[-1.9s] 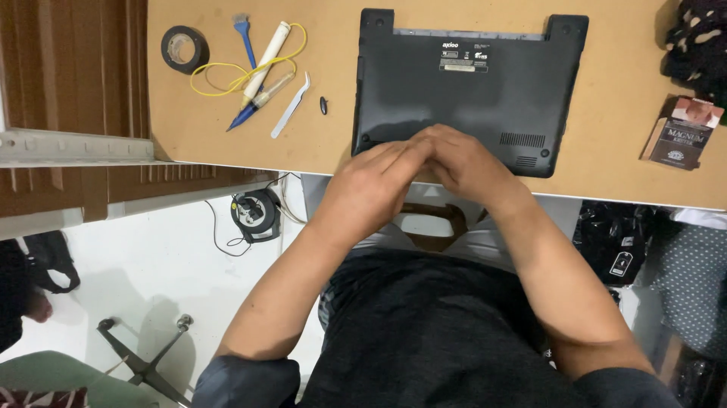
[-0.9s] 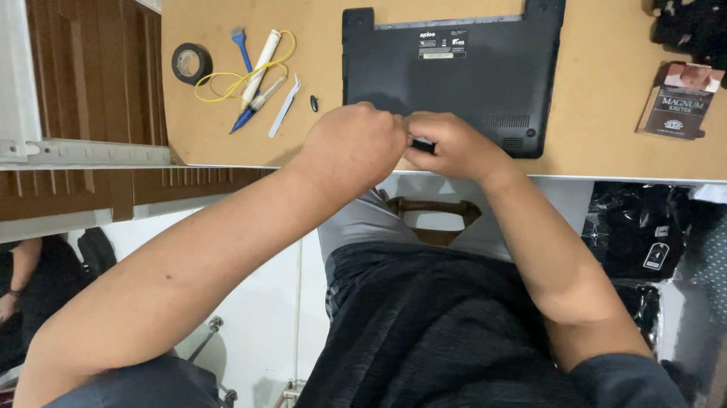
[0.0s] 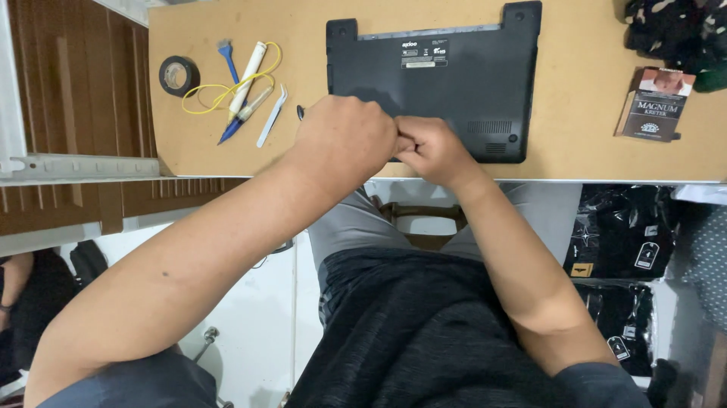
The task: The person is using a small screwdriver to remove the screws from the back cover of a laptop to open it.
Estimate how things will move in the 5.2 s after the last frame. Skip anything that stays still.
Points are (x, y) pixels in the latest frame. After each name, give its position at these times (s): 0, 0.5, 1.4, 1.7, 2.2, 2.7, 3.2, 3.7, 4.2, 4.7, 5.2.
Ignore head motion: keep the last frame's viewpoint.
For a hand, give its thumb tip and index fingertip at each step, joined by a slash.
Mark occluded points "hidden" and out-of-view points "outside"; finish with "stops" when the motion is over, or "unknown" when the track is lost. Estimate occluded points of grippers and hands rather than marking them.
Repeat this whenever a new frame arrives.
green-handled screwdriver: hidden hidden hidden hidden hidden hidden hidden hidden hidden (413, 118) (441, 90)
left hand: (365, 132)/(363, 142) (363, 133)/(360, 154) (359, 134)/(367, 137) (378, 134)/(381, 132) (367, 141)/(385, 117) (369, 135)/(387, 121) (365, 131)/(373, 141) (358, 125)/(363, 152) (369, 123)/(365, 145) (388, 126)/(363, 142) (290, 163)/(292, 167)
right hand: (394, 142)/(409, 152) (388, 151)/(405, 152) (393, 151)/(404, 157) (396, 144)/(408, 159) (404, 144)/(420, 156) (406, 143)/(422, 152) (400, 145)/(414, 159) (405, 146)/(406, 155) (404, 145)/(408, 154) (405, 140)/(406, 144) (424, 106)/(419, 102)

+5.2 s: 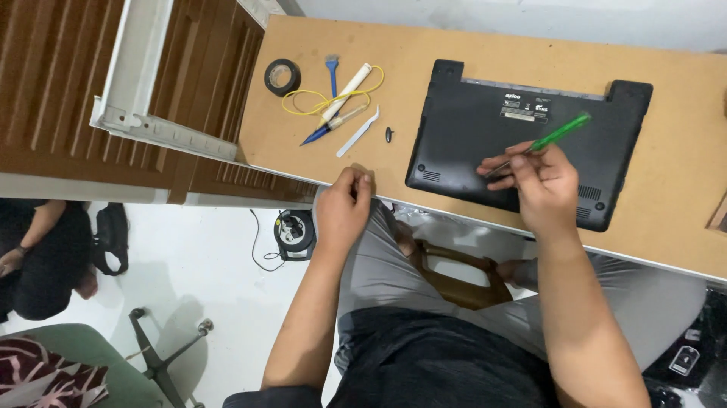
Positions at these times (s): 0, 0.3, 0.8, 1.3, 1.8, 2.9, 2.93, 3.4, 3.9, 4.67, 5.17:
green-handled screwdriver: (538, 145) (692, 156) (710, 160) (716, 159) (703, 165) (697, 174) (697, 175) (721, 161) outside (670, 222) (637, 220)
small black oval magnet: (389, 135) (389, 135) (438, 160) (480, 177) (405, 150) (393, 135) stops
left hand: (364, 179)/(363, 183) (391, 150)/(384, 129) (432, 167)/(437, 156) (477, 189)/(483, 176) (400, 149)/(407, 140) (360, 147)/(369, 165) (358, 147)/(367, 167) (355, 141)/(365, 164) (363, 142)/(371, 164) (369, 146)/(373, 163) (379, 145)/(385, 156)
right hand: (517, 156)/(511, 151) (673, 156)/(662, 159) (682, 163)/(675, 169) (688, 162)/(681, 170) (688, 165)/(690, 176) (695, 171)/(675, 169) (696, 171)/(675, 169) (703, 172)/(698, 183) (710, 173)/outside (655, 218)/(673, 209) (620, 215)/(621, 218)

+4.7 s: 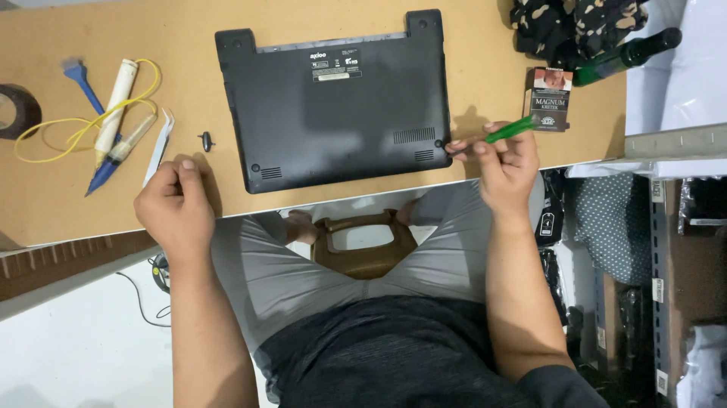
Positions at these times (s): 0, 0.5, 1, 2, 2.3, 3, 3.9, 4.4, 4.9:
green-handled screwdriver: (491, 138) (466, 148) hidden hidden hidden hidden hidden hidden hidden
left hand: (181, 165)/(196, 183) (186, 161)/(202, 172) (494, 152)/(508, 147) (464, 138)/(468, 138) (469, 139)/(479, 158) (485, 135)/(513, 124) (477, 122)/(476, 148) (475, 120)/(476, 145) (473, 125)/(481, 154)
right hand: (479, 140)/(489, 126) (451, 149)/(453, 150) (468, 143)/(479, 164) (472, 144)/(483, 167) (475, 148)/(486, 170) (478, 147)/(490, 168) (470, 146)/(483, 167) stops

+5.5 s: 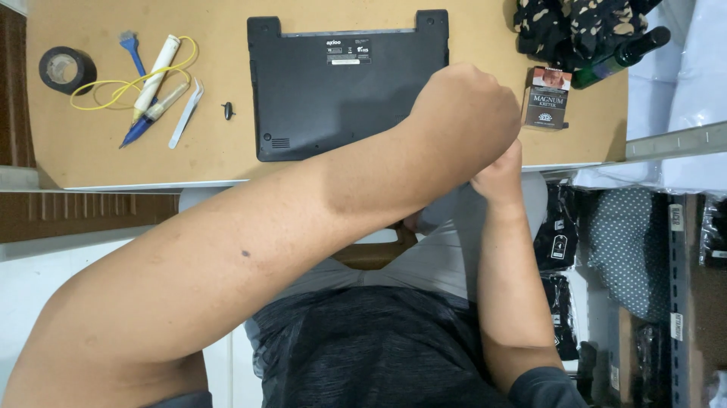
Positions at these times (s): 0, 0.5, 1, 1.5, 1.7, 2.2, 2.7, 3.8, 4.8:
green-handled screwdriver: hidden hidden hidden hidden hidden (490, 98) (479, 97) (468, 105) (468, 105)
small black oval magnet: (228, 110) (228, 110) (228, 110) (228, 110) (228, 110) (228, 110) (228, 110) (388, 150) (331, 126)
left hand: (471, 119)/(478, 132) (464, 114)/(469, 130) (473, 113)/(480, 118) (465, 107)/(468, 120) (452, 107)/(458, 130) (431, 122)/(377, 127) (309, 216)/(302, 228) (389, 153)/(391, 142) (326, 125)/(319, 117)
right hand: (466, 140)/(480, 160) (468, 142)/(482, 161) (466, 143)/(480, 162) (471, 147)/(483, 163) (468, 146)/(479, 161) (476, 115)/(475, 111) (479, 112)/(488, 109) (481, 190)/(480, 185) (477, 190)/(476, 189)

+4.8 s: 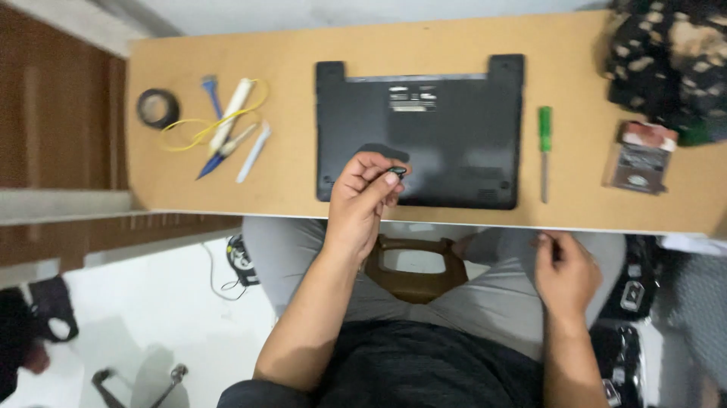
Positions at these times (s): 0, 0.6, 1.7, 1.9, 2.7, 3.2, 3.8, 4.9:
green-handled screwdriver: (545, 152) (545, 152) (570, 97) (598, 44) (588, 40) (553, 46) hidden hidden
small black oval magnet: (396, 172) (285, 152) stops
left hand: (392, 175)/(386, 166) (276, 158)/(275, 144) (394, 261)/(395, 256) (396, 258)/(395, 257) (399, 251)/(397, 246) (413, 259)/(412, 258) (539, 29)/(564, 13) (514, 38)/(506, 48)
right hand: (546, 239)/(545, 238) (540, 236)/(543, 238) (572, 103)/(574, 86) (601, 43)/(604, 36) (588, 44)/(593, 26) (555, 51)/(546, 33) (541, 55)/(529, 55) (527, 64)/(516, 72)

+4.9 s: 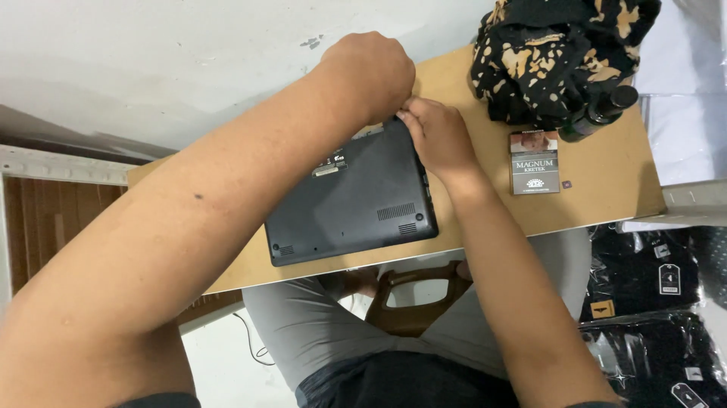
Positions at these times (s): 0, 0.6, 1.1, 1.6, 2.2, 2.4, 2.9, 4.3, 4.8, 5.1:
left hand: (378, 98)/(377, 106) (381, 96)/(384, 99) (385, 93)/(385, 102) (391, 105)/(382, 89) (422, 68)/(391, 75) (433, 63)/(406, 58) (392, 80)/(374, 94) (415, 55)/(424, 67) (433, 64)/(420, 72) (407, 62)/(418, 53)
right hand: (403, 111)/(400, 118) (417, 106)/(409, 113) (443, 88)/(431, 75) (443, 90)/(434, 78) (401, 117)/(405, 106) (407, 106)/(411, 112) (404, 111)/(407, 115) (415, 109)/(427, 122) (417, 108)/(424, 115) (421, 104)/(429, 122)

